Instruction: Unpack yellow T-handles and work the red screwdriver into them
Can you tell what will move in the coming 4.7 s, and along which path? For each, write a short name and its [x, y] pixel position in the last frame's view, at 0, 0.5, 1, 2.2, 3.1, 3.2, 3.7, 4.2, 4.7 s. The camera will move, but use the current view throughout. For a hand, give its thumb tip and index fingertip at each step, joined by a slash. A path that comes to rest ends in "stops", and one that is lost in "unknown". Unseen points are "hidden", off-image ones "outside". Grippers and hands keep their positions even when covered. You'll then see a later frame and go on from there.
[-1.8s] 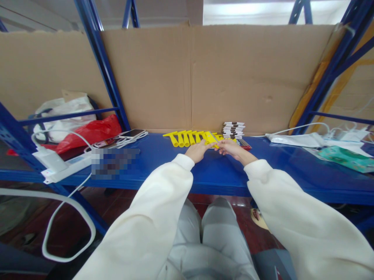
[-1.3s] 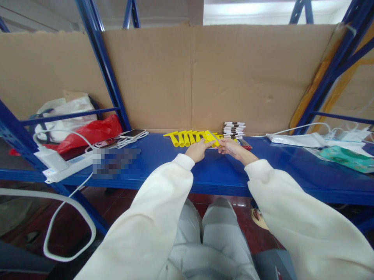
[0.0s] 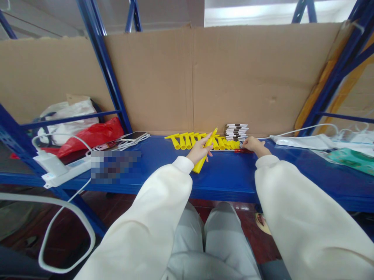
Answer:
left hand: [215, 146]/[211, 130] [214, 147]/[209, 135] [215, 151]/[213, 141] [216, 153]/[215, 143] [213, 152]/[212, 143] stops
right hand: [244, 146]/[242, 147] [243, 147]/[242, 148] [243, 147]/[243, 147] [242, 148]/[242, 147] [240, 146]/[240, 142] [238, 143]/[239, 142] [222, 143]/[225, 143] [222, 148]/[222, 148] [222, 149]/[222, 150]

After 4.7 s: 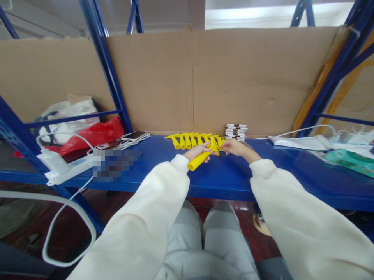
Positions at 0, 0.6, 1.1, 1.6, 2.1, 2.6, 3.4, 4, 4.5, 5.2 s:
yellow T-handle: [203, 156] [203, 156] [202, 157] [202, 156] [201, 157] [201, 157] [201, 157] [202, 157] [203, 155] [197, 151]
left hand: [212, 150]/[210, 142] [211, 150]/[210, 142] [211, 151]/[210, 142] [210, 150]/[211, 142] [212, 151]/[214, 143] [211, 150]/[214, 143] [212, 151]/[213, 142] [214, 150]/[215, 140] [213, 147]/[214, 138] [202, 142]/[201, 135]
right hand: [221, 149]/[221, 150] [224, 149]/[220, 150] [225, 149]/[222, 149] [215, 145]/[221, 144] [213, 143]/[216, 142] [213, 142]/[217, 142] [212, 142]/[219, 142] [216, 141]/[220, 142] [215, 137]/[219, 139] [236, 155]/[238, 152]

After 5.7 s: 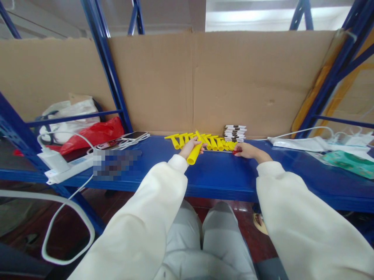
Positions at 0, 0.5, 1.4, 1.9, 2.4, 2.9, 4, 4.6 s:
red-handled screwdriver: [237, 152] [238, 148] [240, 141] [240, 142] stops
left hand: [200, 143]/[199, 136] [200, 144]/[198, 136] [203, 147]/[198, 139] [203, 147]/[199, 139] [203, 149]/[199, 139] stops

